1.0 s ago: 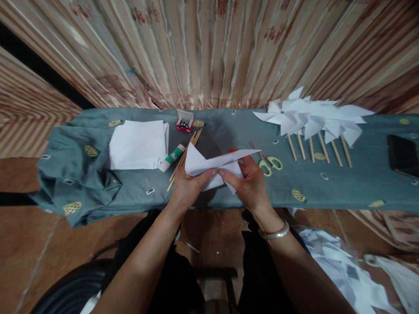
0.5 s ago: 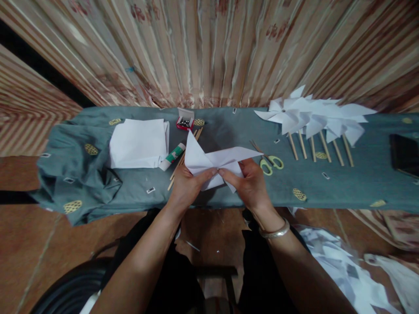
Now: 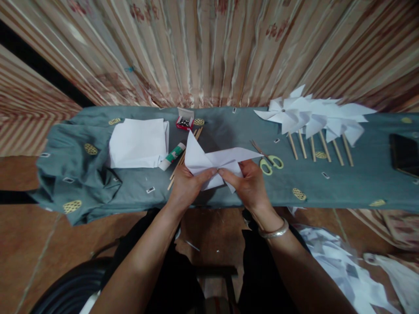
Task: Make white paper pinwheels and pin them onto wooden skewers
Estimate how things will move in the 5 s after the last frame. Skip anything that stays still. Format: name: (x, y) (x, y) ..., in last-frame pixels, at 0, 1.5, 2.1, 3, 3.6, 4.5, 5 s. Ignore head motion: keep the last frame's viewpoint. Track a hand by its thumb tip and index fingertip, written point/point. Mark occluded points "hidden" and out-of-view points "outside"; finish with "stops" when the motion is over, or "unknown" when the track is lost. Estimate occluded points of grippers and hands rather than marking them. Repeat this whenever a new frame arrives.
white paper pinwheel: (217, 166) (218, 169) (225, 171) (242, 175) (241, 175) (247, 180) (268, 191)
wooden skewer: hidden hidden hidden hidden hidden (223, 170) (232, 176)
left hand: (220, 170)/(215, 162) (221, 173)/(216, 162) (231, 181)/(227, 172) (183, 158)/(183, 159) (184, 158)/(186, 155) (215, 177)/(220, 180) (221, 180)/(225, 177)
right hand: (218, 171)/(222, 163) (218, 174)/(227, 162) (228, 174)/(236, 166) (247, 176)/(251, 166) (245, 178)/(249, 168) (261, 182)/(269, 156) (271, 190)/(275, 164)

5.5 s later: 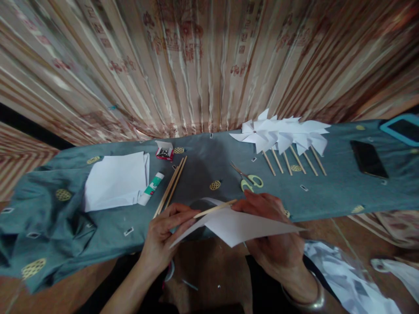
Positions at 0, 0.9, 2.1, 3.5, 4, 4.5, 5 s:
white paper pinwheel: (237, 225) (230, 205) (219, 195) (231, 191) (228, 187) stops
left hand: (193, 219)/(201, 212) (194, 223)/(207, 218) (196, 217)/(205, 214) (190, 225)/(196, 220) (191, 228)/(193, 230) (194, 227)/(195, 227) (197, 234)/(197, 230)
right hand: (244, 218)/(238, 193) (233, 201)/(238, 184) (221, 193)/(227, 183) (233, 192)/(237, 182) stops

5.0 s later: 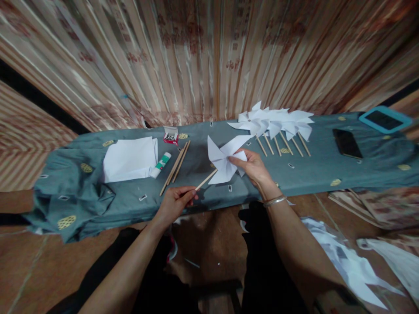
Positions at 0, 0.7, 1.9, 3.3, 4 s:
white paper pinwheel: (227, 158) (230, 179) (228, 193) (214, 187) (214, 187)
wooden skewer: (205, 181) (208, 190) hidden (212, 225) (218, 224)
left hand: (200, 192)/(200, 194) (199, 197)/(207, 201) (213, 206)/(213, 222) (218, 210)/(218, 209) (220, 212)/(222, 211)
right hand: (227, 159)/(230, 156) (230, 180)/(227, 173) (231, 189)/(228, 189) (221, 184)/(220, 186) (219, 185)/(217, 185)

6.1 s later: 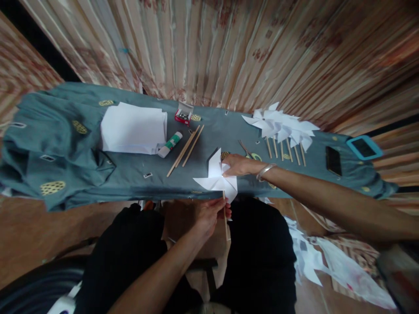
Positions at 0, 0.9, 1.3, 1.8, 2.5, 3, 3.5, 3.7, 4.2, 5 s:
white paper pinwheel: (221, 178) (224, 162) (220, 125) (225, 121) (226, 122) (234, 126) (235, 129) (241, 135) (238, 131) (233, 127)
wooden skewer: (225, 211) (221, 198) (221, 166) (223, 161) (223, 158) (227, 161) (227, 165) (230, 171) (229, 166) (226, 160)
left hand: (231, 198)/(229, 201) (224, 190)/(227, 189) (225, 158)/(224, 158) (231, 154)/(227, 153) (230, 163)/(223, 159) (234, 167)/(226, 162) (235, 170)/(227, 164) (240, 175)/(231, 169) (235, 170)/(229, 166) (231, 167)/(225, 162)
right hand: (226, 177)/(223, 176) (244, 140)/(241, 139) (249, 154)/(240, 157) (216, 181)/(217, 185) (248, 151)/(242, 148) (241, 152)/(240, 146) (271, 140)/(264, 142) (270, 141)/(271, 135) (264, 144)/(265, 140) (256, 148)/(252, 146)

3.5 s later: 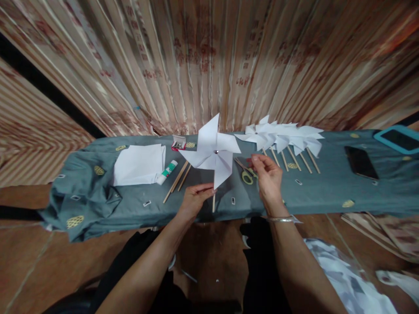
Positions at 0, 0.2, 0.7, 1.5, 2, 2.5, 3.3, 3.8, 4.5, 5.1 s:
white paper pinwheel: (216, 152) (223, 156) (220, 153) (215, 150) (214, 149) (214, 150) (214, 149) (225, 157) (219, 153) (214, 150)
right hand: (253, 156)/(250, 158) (253, 157)/(256, 150) (248, 160)/(251, 155) (238, 166)/(238, 164) (231, 170)/(231, 170) (223, 175)/(224, 178) (226, 174)/(225, 183) (254, 157)/(252, 159) (241, 166)/(243, 166) (227, 176)/(230, 176)

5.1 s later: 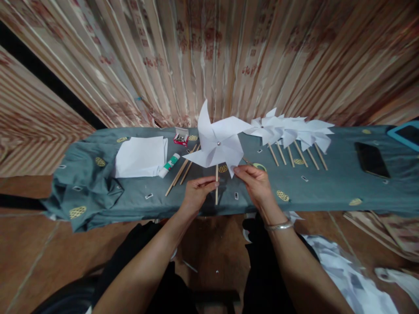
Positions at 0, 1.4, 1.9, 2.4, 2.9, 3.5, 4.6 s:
white paper pinwheel: (218, 143) (232, 151) (230, 151) (227, 149) (223, 146) stops
wooden skewer: (217, 175) (226, 182) (224, 186) (223, 182) (221, 179) stops
left hand: (222, 183)/(217, 178) (230, 191)/(226, 185) (229, 190)/(225, 185) (228, 189)/(224, 183) (226, 186)/(221, 181) stops
right hand: (232, 170)/(234, 170) (259, 145)/(257, 144) (255, 149)/(256, 149) (254, 155)/(255, 158) (249, 163)/(250, 165) (238, 173)/(240, 177) (226, 181)/(226, 186)

